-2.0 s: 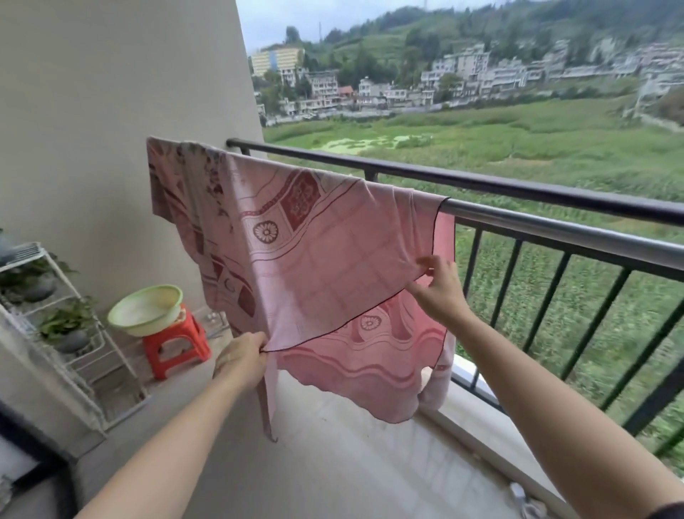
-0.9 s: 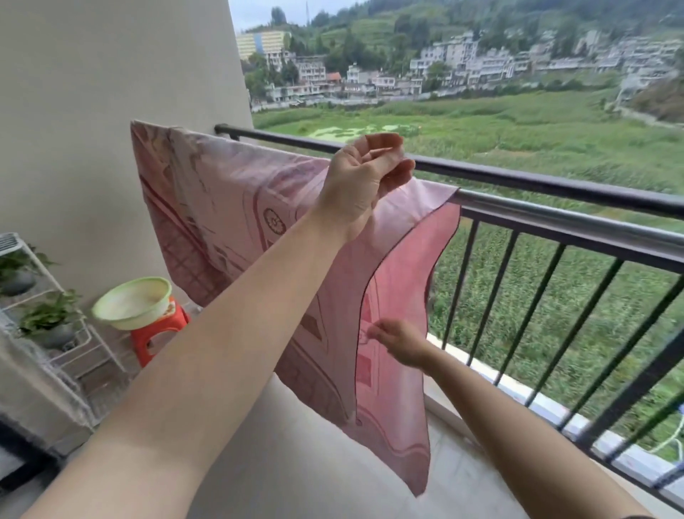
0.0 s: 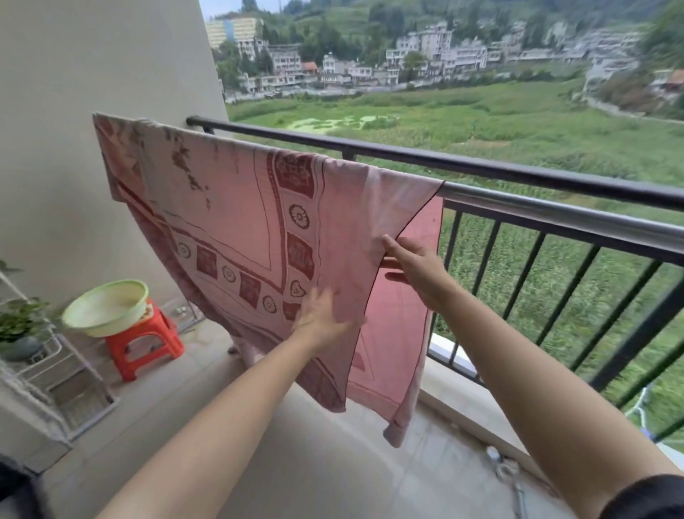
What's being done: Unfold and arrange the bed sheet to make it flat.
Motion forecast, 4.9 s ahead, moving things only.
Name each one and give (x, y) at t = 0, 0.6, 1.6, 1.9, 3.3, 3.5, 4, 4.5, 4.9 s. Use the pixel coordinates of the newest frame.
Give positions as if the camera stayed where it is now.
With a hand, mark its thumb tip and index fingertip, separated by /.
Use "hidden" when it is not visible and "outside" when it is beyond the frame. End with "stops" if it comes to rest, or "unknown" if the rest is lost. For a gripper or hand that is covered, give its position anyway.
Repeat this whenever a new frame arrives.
pink patterned bed sheet: (283, 257) (291, 274) (458, 338) (503, 371) (513, 369) (467, 353) (488, 367) (546, 393) (499, 382)
left hand: (365, 319)/(337, 291) (346, 264)/(346, 276) (600, 374)/(601, 398) outside outside/(538, 456) outside/(526, 492) outside (473, 468)/(488, 449) outside/(346, 502)
right hand: (384, 240)/(374, 246) (433, 251)/(464, 234) outside outside outside outside (656, 423)/(617, 440) outside outside

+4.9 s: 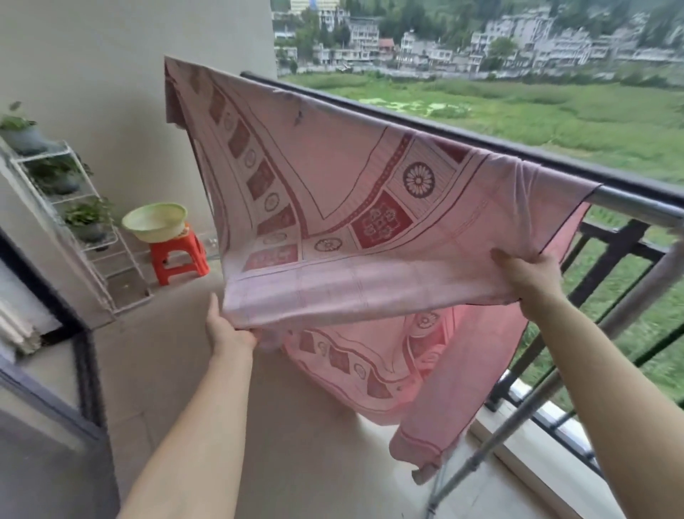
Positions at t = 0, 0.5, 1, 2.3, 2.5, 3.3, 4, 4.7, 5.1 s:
pink patterned bed sheet: (353, 241) (358, 247) (354, 248) (361, 243) (359, 243) (368, 250) (404, 233) (423, 235) (453, 276)
left hand: (223, 288)/(244, 286) (297, 383)/(284, 379) (341, 333)/(340, 364) (334, 274)/(343, 291) (328, 331)/(324, 341) (317, 395)/(293, 377) (581, 231)/(569, 228) (667, 187)/(670, 188) outside
right hand: (493, 253)/(502, 254) (480, 267)/(472, 285) (361, 331)/(365, 338) (460, 399)/(450, 393) (468, 372)/(485, 364) (504, 358)/(499, 367) (559, 340)/(572, 328) outside/(673, 250) (683, 190)/(683, 175)

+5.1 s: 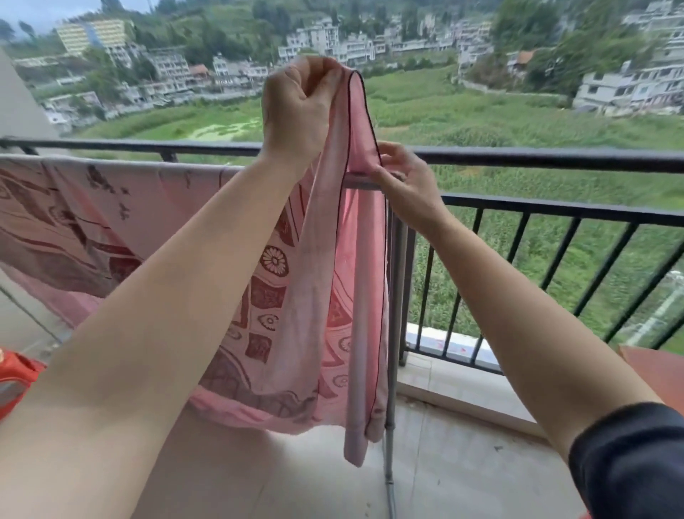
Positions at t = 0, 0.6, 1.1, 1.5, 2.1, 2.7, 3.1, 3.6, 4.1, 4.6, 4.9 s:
pink patterned bed sheet: (240, 294) (231, 288) (232, 279) (243, 283) (268, 276) (281, 270) (295, 277) (278, 260) (278, 200) (236, 274) (246, 276)
left hand: (335, 78)/(339, 77) (276, 146)/(292, 119) (369, 273)/(371, 274) (430, 334)/(431, 331) (452, 280)/(402, 251) (411, 190)/(407, 175) (287, 91)/(297, 98) (283, 134)/(235, 102) outside (393, 209)/(383, 212) (415, 174)/(410, 178)
right hand: (370, 161)/(370, 149) (389, 158)/(412, 126) (421, 247)/(432, 257) (406, 203)/(402, 205) (464, 232)/(459, 242) (495, 166)/(500, 188) (448, 222)/(470, 209) (508, 125)/(500, 135) (422, 66)/(447, 41) (441, 228)/(434, 218) (449, 214)/(459, 194)

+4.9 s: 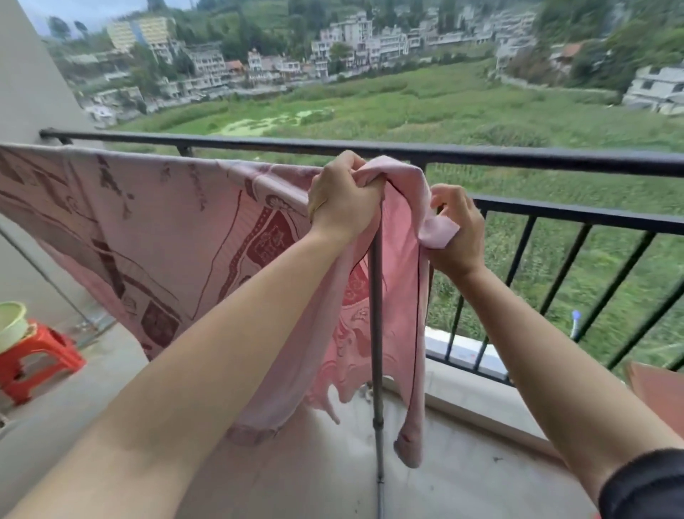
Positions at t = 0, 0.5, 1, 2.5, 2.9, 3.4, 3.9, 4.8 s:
pink patterned bed sheet: (219, 268) (261, 287) (220, 270) (13, 193) (7, 187) (17, 199) outside (23, 207)
left hand: (377, 172)/(371, 177) (306, 166)/(301, 163) (158, 191)/(151, 179) outside outside outside outside outside
right hand: (420, 215)/(431, 194) (413, 260)/(408, 251) (237, 135)/(268, 152) outside outside outside outside outside

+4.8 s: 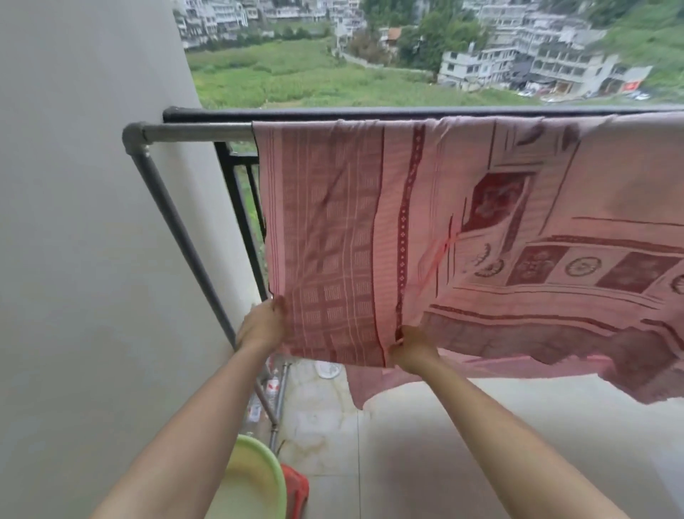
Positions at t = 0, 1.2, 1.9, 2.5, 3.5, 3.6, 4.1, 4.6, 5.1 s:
pink patterned bed sheet: (465, 251) (411, 266) (384, 261) (370, 258) (416, 260) stops
left hand: (276, 296)/(282, 309) (143, 125)/(141, 149) (154, 108)/(164, 114) (118, 160)/(131, 176) (271, 147)/(251, 118) (275, 147)/(251, 115) (415, 123)/(397, 87) (538, 160)/(516, 110) outside
right hand: (394, 347)/(394, 342) (299, 170)/(294, 128) (312, 119)/(326, 118) (297, 169)/(315, 116) (422, 229)/(453, 186) (463, 244)/(498, 198) (515, 147)/(562, 87) (668, 215)/outside outside

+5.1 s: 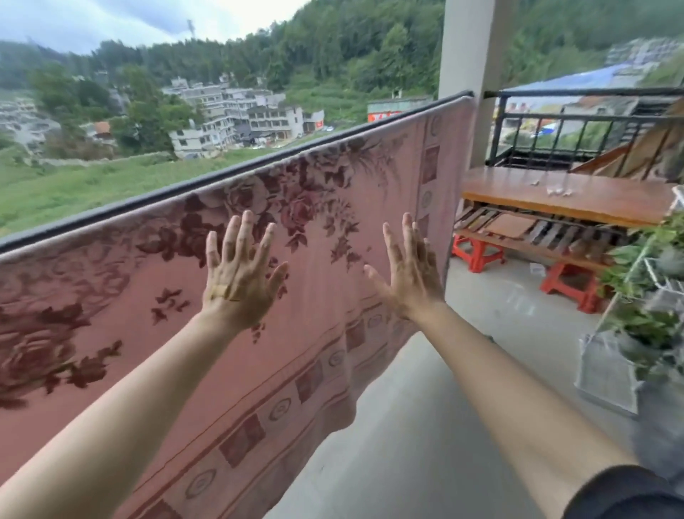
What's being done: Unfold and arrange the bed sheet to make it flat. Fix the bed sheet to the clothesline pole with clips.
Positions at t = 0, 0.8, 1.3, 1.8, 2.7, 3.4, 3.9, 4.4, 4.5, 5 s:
pink patterned bed sheet: (267, 310) (267, 310) (267, 310) (448, 159) (461, 143) (451, 145) (455, 140) (482, 148) stops
left hand: (282, 264)/(267, 225) (480, 160)/(476, 139) (461, 106)/(447, 108) (450, 100)/(445, 110) (458, 94)/(462, 106) (450, 94)/(452, 113) (468, 94)/(459, 100) (504, 135)/(493, 132) (512, 147)/(501, 143) (542, 181)/(533, 181)
right hand: (367, 269)/(388, 225) (530, 189)/(557, 160) (497, 119)/(494, 122) (471, 99)/(459, 110) (462, 96)/(455, 91) (474, 110)/(474, 109) (466, 122)/(464, 127) (521, 154)/(517, 151) (536, 158)/(534, 154) (567, 180)/(560, 177)

